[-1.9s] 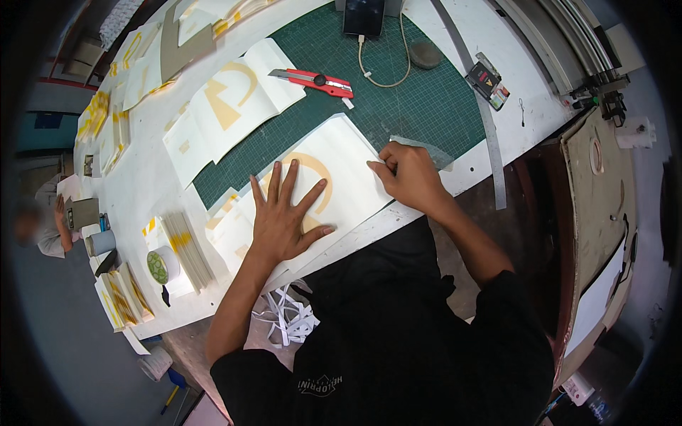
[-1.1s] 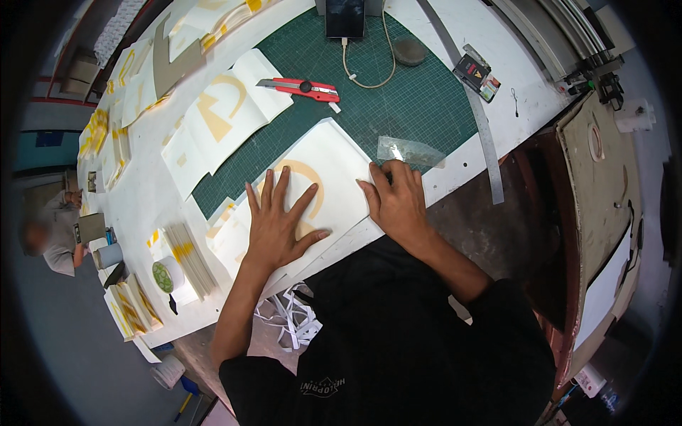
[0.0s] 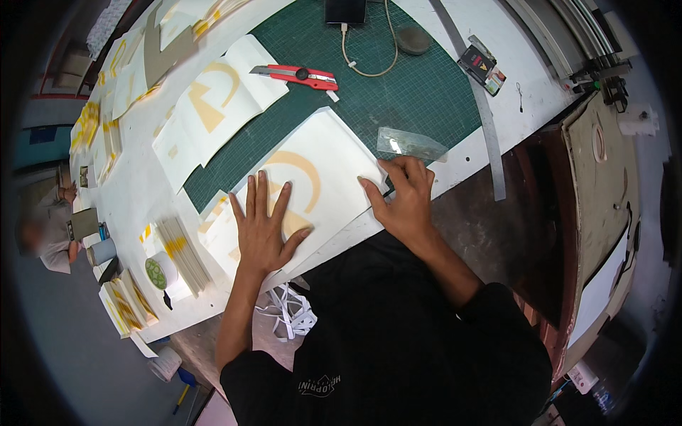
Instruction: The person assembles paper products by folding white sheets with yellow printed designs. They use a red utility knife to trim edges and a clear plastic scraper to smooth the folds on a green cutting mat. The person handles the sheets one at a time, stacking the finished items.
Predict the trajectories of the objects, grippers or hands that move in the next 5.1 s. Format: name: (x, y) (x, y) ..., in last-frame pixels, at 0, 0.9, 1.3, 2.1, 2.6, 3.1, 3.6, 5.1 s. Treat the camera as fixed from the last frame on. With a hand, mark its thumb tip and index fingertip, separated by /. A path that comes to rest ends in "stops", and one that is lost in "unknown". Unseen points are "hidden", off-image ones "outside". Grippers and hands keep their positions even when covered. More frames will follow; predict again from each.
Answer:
right hand: (364, 183)/(379, 161) (375, 205)/(379, 165) (371, 206)/(378, 169) (318, 135)/(313, 120) (320, 133)/(314, 120) (338, 151)/(356, 131) (327, 138)/(340, 123) (351, 162)/(370, 152)

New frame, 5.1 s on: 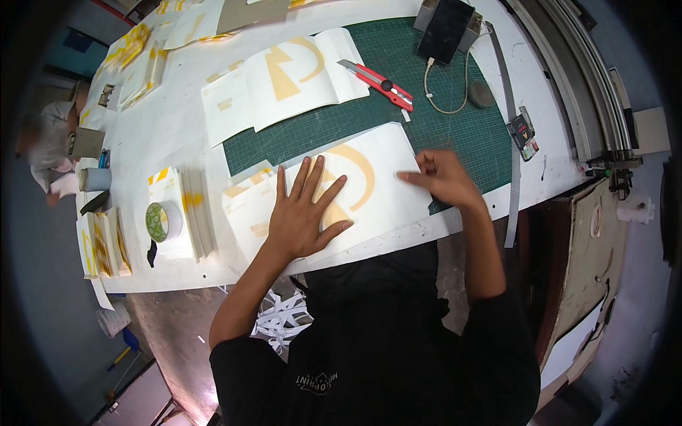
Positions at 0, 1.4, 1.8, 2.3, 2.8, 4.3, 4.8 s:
white sheet with yellow print: (329, 192) (330, 201) (330, 201) (331, 201) (329, 202) (328, 206) (332, 202)
right hand: (400, 178)/(417, 175) (358, 171)/(356, 150) (356, 175)/(354, 152) (359, 173)/(358, 148) (360, 167)/(360, 147) (391, 220)/(389, 189) (442, 182)/(461, 171)

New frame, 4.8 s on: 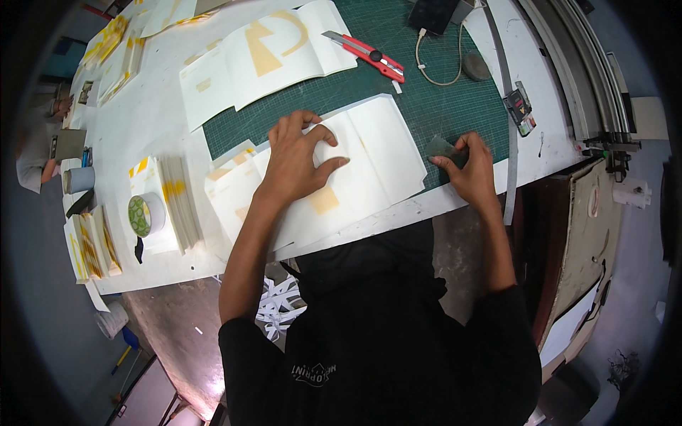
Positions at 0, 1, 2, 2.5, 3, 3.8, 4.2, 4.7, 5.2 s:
red utility knife: (368, 53) (368, 53) (368, 53) (368, 53) (368, 53) (368, 53) (370, 56) (373, 60) (358, 33)
clear plastic scraper: (444, 150) (436, 165) (453, 162) (453, 162) (453, 162) (453, 162) (453, 162) hidden hidden
white sheet with yellow print: (320, 181) (319, 181) (320, 180) (319, 183) (291, 185) (304, 181) (292, 70) (268, 60) (256, 59)
left hand: (339, 162)/(328, 146) (340, 167)/(329, 144) (316, 171)/(309, 159) (315, 178)/(308, 164) (278, 172)/(249, 143) (283, 198)/(276, 141) (268, 171)/(244, 116) (275, 103)/(266, 71) (280, 92)/(264, 67)
right hand: (435, 157)/(456, 146) (432, 180)/(435, 161) (406, 178)/(416, 170) (396, 194)/(406, 190) (298, 262)/(304, 248) (375, 181)/(377, 163) (377, 77)/(374, 59) (366, 65)/(374, 46) (376, 58)/(384, 38)

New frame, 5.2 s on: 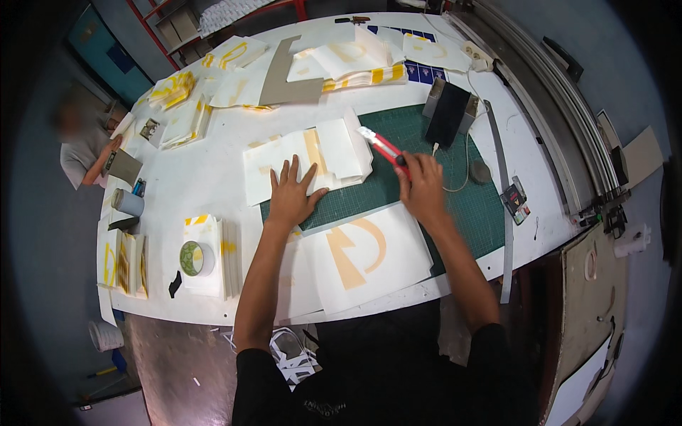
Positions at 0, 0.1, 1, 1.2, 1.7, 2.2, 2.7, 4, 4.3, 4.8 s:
red utility knife: (387, 150) (368, 150) (381, 148) (382, 152) (389, 160) stops
white sheet with yellow print: (343, 261) (343, 261) (343, 261) (343, 261) (356, 270) (355, 274) (357, 279) (355, 261) (354, 246) (353, 239)
left hand: (324, 189)/(313, 165) (322, 184)/(316, 168) (354, 179)/(363, 158) (355, 179)/(362, 159) (353, 253)/(349, 232) (357, 252)/(351, 231) (354, 251)/(349, 231) (345, 267)/(358, 241) stops
right hand: (400, 170)/(406, 153) (382, 172)/(389, 153) (393, 170)/(398, 155) (391, 170)/(396, 156) (402, 221)/(402, 207) (394, 212)/(391, 197) (394, 212)/(391, 196) (375, 281)/(375, 264) (375, 242)/(373, 225) (372, 246)/(373, 224)

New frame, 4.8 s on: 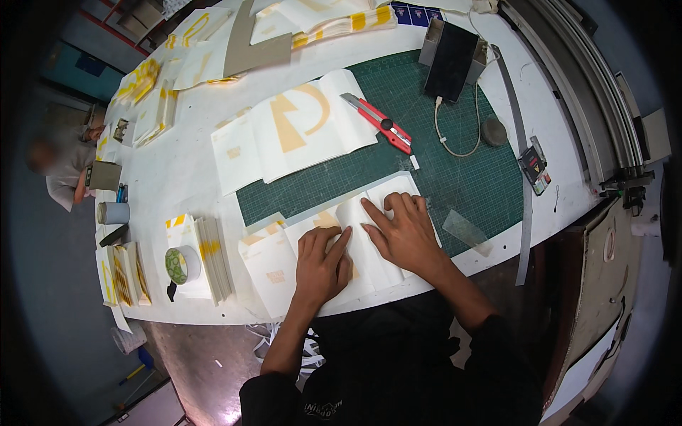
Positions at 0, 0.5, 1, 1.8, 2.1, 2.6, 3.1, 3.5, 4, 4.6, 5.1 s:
clear plastic scraper: (468, 232) (468, 232) (468, 232) (468, 232) (468, 232) (408, 249) (387, 228) (457, 217) (465, 227) stops
left hand: (340, 257)/(350, 229) (343, 256)/(349, 228) (349, 251)/(352, 227) (355, 220)/(349, 211) (354, 219)/(349, 211) (355, 219)/(349, 211) (356, 217)/(351, 209) (354, 215)/(348, 205) (335, 203)/(331, 185) (371, 231)/(383, 210) (369, 231)/(383, 209)
right hand: (367, 228)/(366, 202) (369, 227)/(370, 198) (371, 227)/(370, 198) (383, 227)/(383, 206) (425, 262)/(436, 234) (415, 250)/(421, 232) (398, 237)/(394, 218) (447, 236)/(458, 212) (393, 279)/(395, 249) (420, 255)/(438, 235) (420, 255)/(439, 233)

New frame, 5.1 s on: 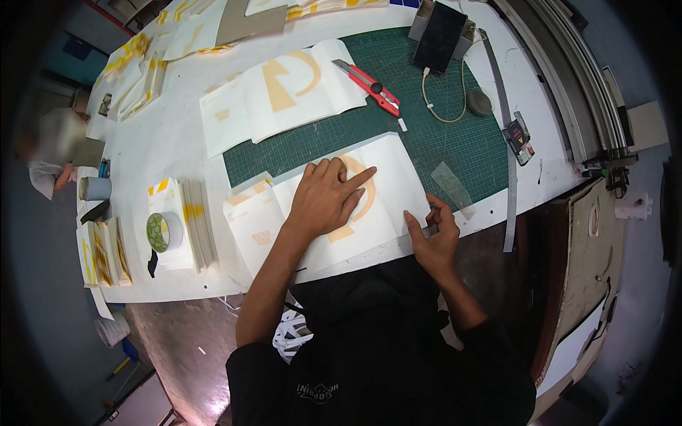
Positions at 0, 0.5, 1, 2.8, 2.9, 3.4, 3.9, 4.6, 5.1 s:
red utility knife: (371, 86) (371, 86) (371, 88) (370, 73) stops
white sheet with yellow print: (330, 209) (305, 211) (232, 81) (276, 94) stops
white sheet with yellow print: hidden (378, 174) (378, 174) (330, 211) (330, 210) (331, 209) (330, 207) stops
left hand: (357, 193)/(371, 170) (301, 195)/(306, 197) (245, 36)/(233, 61) (337, 184)/(331, 165) (337, 184)/(332, 166) (337, 183)/(332, 165) (336, 185)/(331, 165) (330, 196)/(339, 183) (331, 195)/(336, 185)
right hand: (407, 218)/(426, 197) (343, 245)/(344, 215) (379, 111)/(393, 105) (373, 168)/(373, 143) (374, 168)/(374, 143) (373, 164)/(376, 142) (403, 200)/(408, 187) (359, 183)/(358, 164) (361, 184)/(360, 160)

